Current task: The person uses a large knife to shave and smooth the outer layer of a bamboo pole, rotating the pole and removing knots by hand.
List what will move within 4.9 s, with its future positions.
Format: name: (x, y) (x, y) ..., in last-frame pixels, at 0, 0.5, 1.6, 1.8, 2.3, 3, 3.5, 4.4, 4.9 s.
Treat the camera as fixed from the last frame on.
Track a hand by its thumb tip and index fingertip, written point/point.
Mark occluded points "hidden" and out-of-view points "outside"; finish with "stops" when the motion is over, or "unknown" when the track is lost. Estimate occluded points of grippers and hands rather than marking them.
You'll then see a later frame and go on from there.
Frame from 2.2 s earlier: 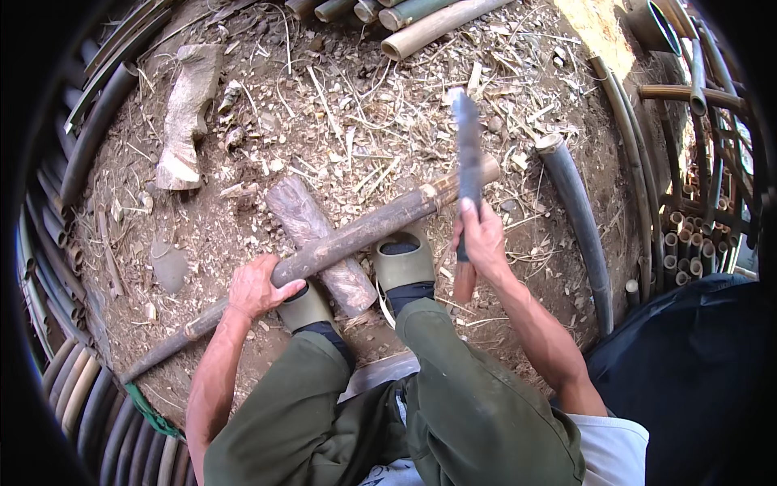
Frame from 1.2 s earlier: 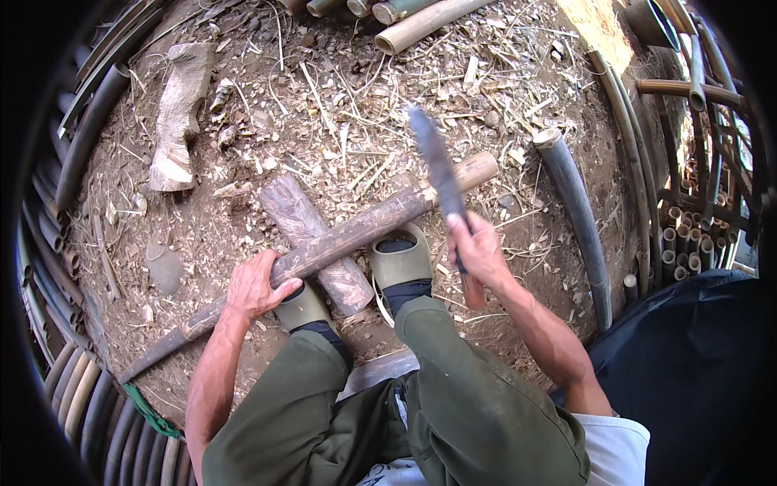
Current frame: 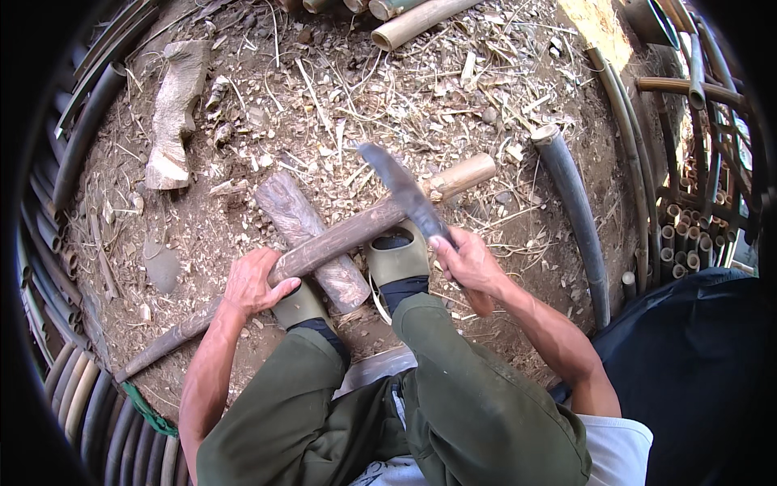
large knife with wooden handle: (425, 219) (453, 194) (461, 192) (480, 187) (464, 192) (424, 227) (431, 219) (456, 197) (473, 189)
right hand: (436, 230)/(440, 242) (449, 212)/(451, 230) (454, 210)/(453, 227) (473, 190)/(467, 211) (461, 200)/(459, 217) (431, 244)/(438, 256) (438, 237)/(447, 251) (457, 212)/(456, 228) (458, 204)/(457, 222)

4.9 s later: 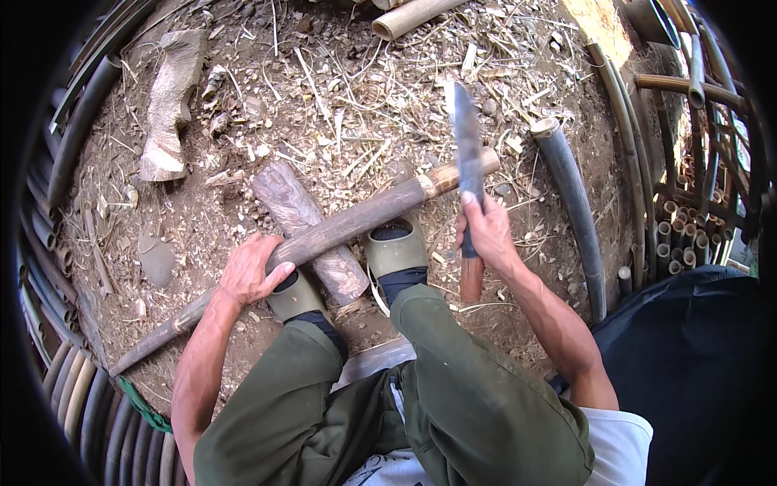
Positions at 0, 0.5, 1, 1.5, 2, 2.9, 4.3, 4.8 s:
brown bamboo pole: (312, 242) (310, 239) (239, 272) (124, 342) hidden (198, 336) (209, 309) (214, 307)
large knife with wooden handle: (471, 185) (460, 182) (570, 215) (547, 189) (515, 157) (523, 125) (325, 226) (307, 219)
left hand: (291, 269)/(278, 243) (286, 259)/(280, 238) (215, 313)/(185, 294) unknown
right hand: (457, 200)/(455, 217) (453, 203)/(452, 218) (560, 213)/(554, 210) (544, 211)/(533, 201) (514, 174)/(495, 160) (510, 152)/(504, 142) (352, 257)/(354, 229) (335, 262)/(337, 241)

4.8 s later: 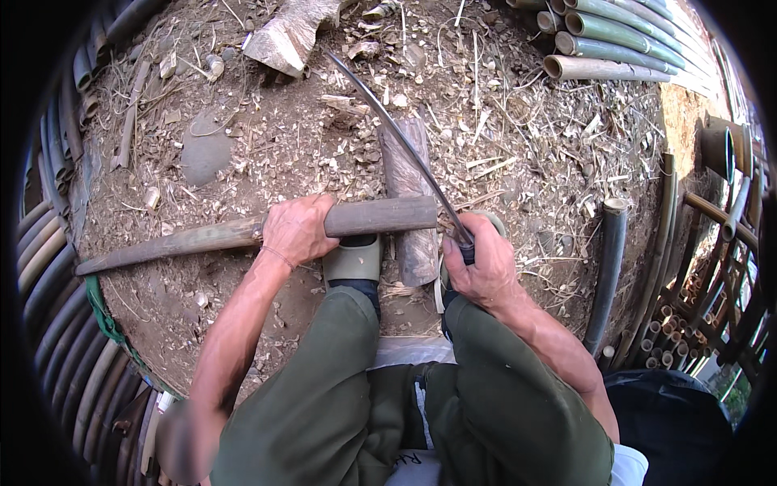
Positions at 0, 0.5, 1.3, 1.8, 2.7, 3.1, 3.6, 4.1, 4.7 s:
large knife with wooden handle: (435, 188) (435, 197) (426, 188) (429, 197) (439, 195) (435, 198) (439, 190) (435, 173) (437, 189)
left hand: (331, 240)/(327, 212) (333, 237)/(329, 208) (343, 245)/(331, 208) (343, 241)/(335, 208) (347, 239)/(337, 198) (345, 244)/(331, 207) (341, 239)/(335, 206) (338, 238)/(336, 204) (335, 234)/(338, 203)

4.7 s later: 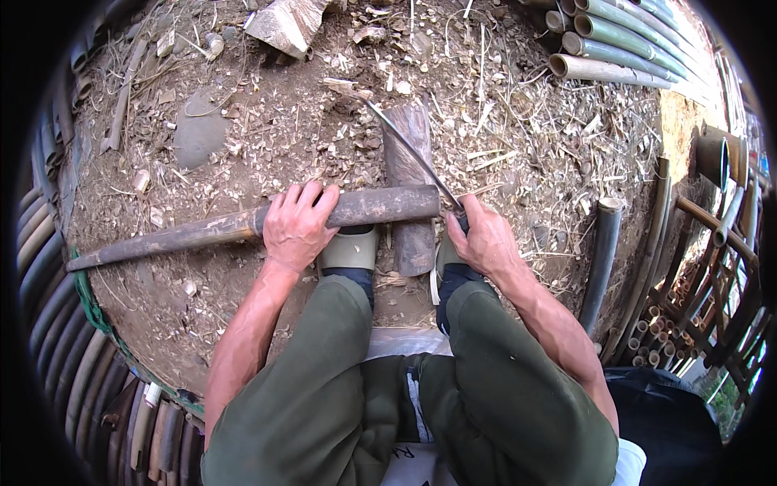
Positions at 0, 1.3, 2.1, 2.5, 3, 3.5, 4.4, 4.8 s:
brown bamboo pole: (254, 222) (254, 224) (255, 224) (252, 224) (252, 223) (254, 219) (242, 218) (426, 193)
large knife with wooden handle: (435, 177) (435, 179) (435, 175) (436, 176) (433, 169) (433, 168) (543, 214) (572, 228)
left hand: (329, 222)/(333, 190) (328, 227)/(327, 195) (327, 219)/(325, 190) (338, 229)/(327, 188) (334, 230)/(325, 197) (329, 220)/(327, 190) (195, 251)/(178, 215) (362, 229)/(357, 181)
right hand: (447, 219)/(460, 207) (449, 219)/(461, 205) (447, 219)/(460, 204) (450, 218)/(463, 207) (444, 221)/(458, 205) (445, 218)/(460, 204) (536, 241)/(542, 233) (561, 253)/(563, 254)

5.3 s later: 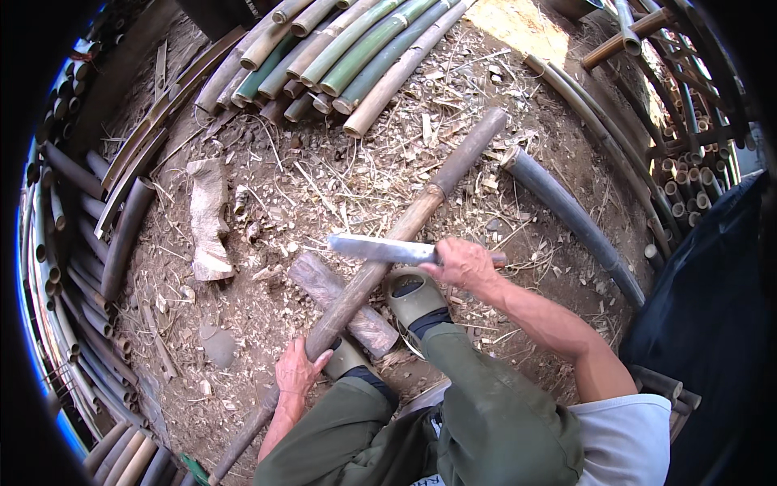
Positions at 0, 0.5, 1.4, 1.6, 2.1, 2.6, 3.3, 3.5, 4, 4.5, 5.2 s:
large knife with wooden handle: (419, 253) (433, 207) (427, 228) (424, 227) (443, 181) (453, 172) (418, 230) (440, 167) (424, 199) (415, 230) (439, 163)
left hand: (332, 353)/(303, 340) (338, 361)/(311, 351) (333, 362)/(316, 351) (331, 358)/(317, 348) (337, 356)/(321, 346) (326, 346)/(329, 350) (322, 348)/(330, 360) (322, 347)/(330, 361) (324, 350)/(328, 354) (320, 350)/(332, 363) (338, 360)/(323, 345)
right hand: (429, 253)/(451, 248) (435, 233)/(457, 231) (440, 219)/(461, 215) (435, 236)/(455, 230) (450, 201)/(468, 211) (455, 193)/(474, 200) (427, 238)/(448, 220) (438, 202)/(461, 206) (436, 208)/(456, 207) (429, 222)/(451, 217) (439, 195)/(458, 201)

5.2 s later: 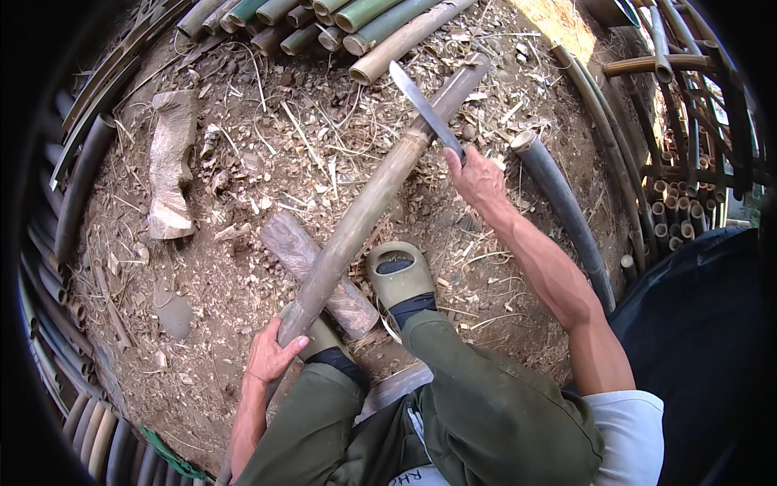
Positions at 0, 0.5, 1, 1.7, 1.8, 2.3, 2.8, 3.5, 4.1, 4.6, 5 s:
brown bamboo pole: (347, 239) (349, 244) (352, 247) (360, 248) (355, 249) (315, 275) (328, 279) (328, 286) (340, 272) (343, 254) (344, 254)
large knife with wooden handle: (442, 131) (428, 159) (411, 175) (426, 160) (413, 184) (434, 180) (399, 217) (405, 198) (439, 170) (411, 166) (406, 202)
left hand: (307, 343)/(289, 323) (308, 344)/(289, 328) (316, 345)/(302, 337) (316, 342)/(304, 333) (314, 346)/(303, 337) (272, 382)/(255, 357) (284, 365)/(265, 349) (282, 368)/(266, 352) (296, 349)/(275, 333) (311, 334)/(283, 318) (310, 335)/(282, 320)
right hand: (436, 167)/(455, 176) (438, 172)/(459, 174) (418, 203)/(440, 200) (432, 180)/(457, 184) (424, 207)/(448, 203) (453, 219)/(437, 201) (414, 224)/(412, 234) (412, 216)/(409, 228) (444, 199)/(456, 175) (423, 194)/(445, 195) (426, 205)/(449, 197)

